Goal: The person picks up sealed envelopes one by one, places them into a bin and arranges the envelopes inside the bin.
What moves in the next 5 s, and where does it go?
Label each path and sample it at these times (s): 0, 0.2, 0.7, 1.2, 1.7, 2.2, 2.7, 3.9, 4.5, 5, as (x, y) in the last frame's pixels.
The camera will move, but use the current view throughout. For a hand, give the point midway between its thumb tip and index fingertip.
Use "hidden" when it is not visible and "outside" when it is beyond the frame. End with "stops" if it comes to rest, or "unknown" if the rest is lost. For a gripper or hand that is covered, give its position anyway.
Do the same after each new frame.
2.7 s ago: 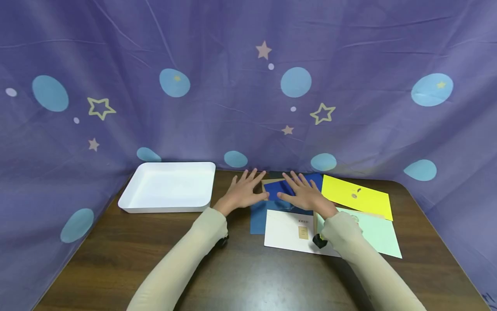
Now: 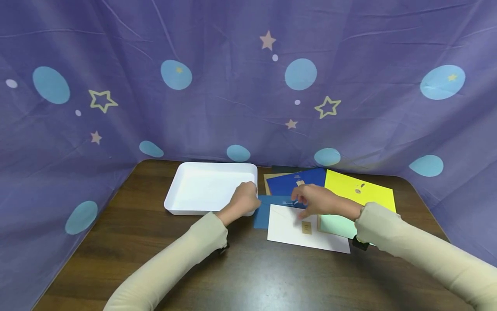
left hand: (248, 201) (248, 196) (211, 173) (177, 174) (164, 178) (166, 188) (168, 185) stops
right hand: (289, 210) (289, 215) (290, 220) (291, 222) (295, 220) (296, 220) (295, 221) (299, 214) (300, 211) (296, 208)

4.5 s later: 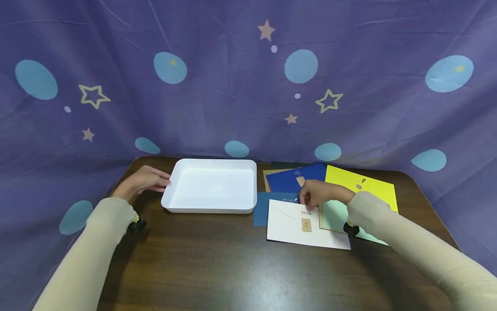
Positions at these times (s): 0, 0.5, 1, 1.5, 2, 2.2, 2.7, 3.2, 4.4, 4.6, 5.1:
white envelope: (308, 225) (304, 222) (294, 215) (285, 204) (278, 194) (272, 187) (254, 166) (234, 156) (215, 182) (214, 185) (216, 187)
right hand: (301, 209) (296, 205) (291, 198) (286, 190) (282, 180) (277, 173) (263, 154) (244, 145) (216, 167) (215, 170) (212, 173)

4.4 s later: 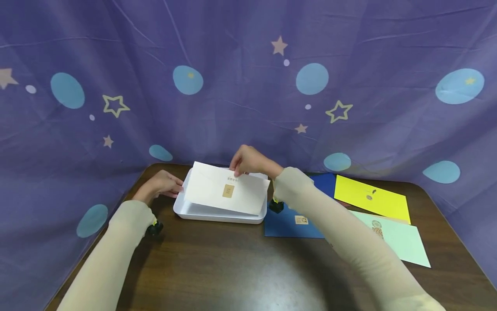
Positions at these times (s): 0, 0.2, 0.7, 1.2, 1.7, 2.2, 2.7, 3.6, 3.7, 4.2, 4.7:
white envelope: (227, 188) (226, 191) (227, 193) (227, 195) (226, 196) (226, 196) (223, 201) stops
right hand: (228, 173) (226, 176) (223, 180) (223, 180) (224, 182) (225, 184) (222, 187) (229, 181) (234, 179) (272, 179) (302, 198)

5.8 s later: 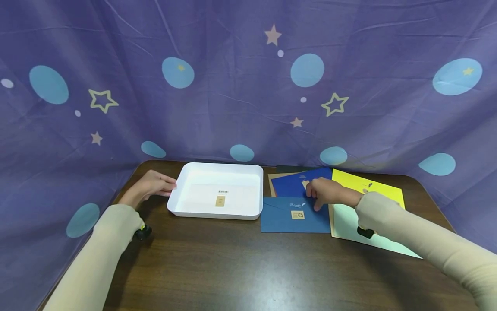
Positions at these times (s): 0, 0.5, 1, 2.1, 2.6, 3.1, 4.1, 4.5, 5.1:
teal blue envelope: (295, 214) (295, 214) (296, 213) (298, 210) (299, 207) (302, 202) (304, 195) (304, 190) (302, 180)
mint green envelope: (364, 236) (364, 236) (364, 236) (364, 236) (364, 236) (385, 248) (387, 277) stops
pale tan envelope: (332, 220) (332, 220) (332, 220) (332, 220) (332, 220) (338, 253) (348, 287) stops
right hand: (305, 203) (304, 205) (306, 205) (312, 200) (315, 196) (314, 189) (317, 180) (318, 175) (317, 165)

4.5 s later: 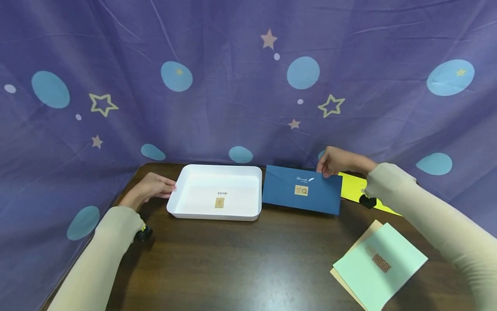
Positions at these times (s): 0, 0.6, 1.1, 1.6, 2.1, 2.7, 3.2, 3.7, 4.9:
teal blue envelope: (302, 190) (300, 180) (277, 164) (246, 164) (228, 173) (219, 183) (224, 187) (224, 186) (221, 191)
right hand: (315, 175) (315, 166) (295, 155) (266, 156) (248, 164) (235, 170) (235, 171) (235, 169) (234, 176)

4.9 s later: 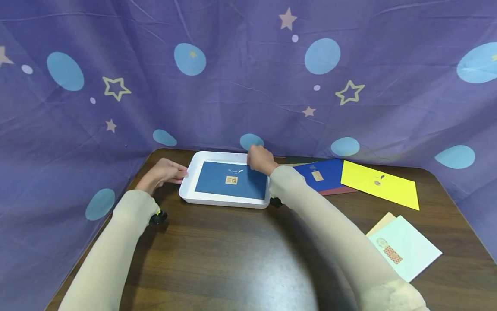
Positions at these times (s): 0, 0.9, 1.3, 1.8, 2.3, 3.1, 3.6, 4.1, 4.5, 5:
right hand: (245, 165) (243, 165) (244, 166) (244, 164) (255, 162) (320, 222) (348, 258) (354, 259) stops

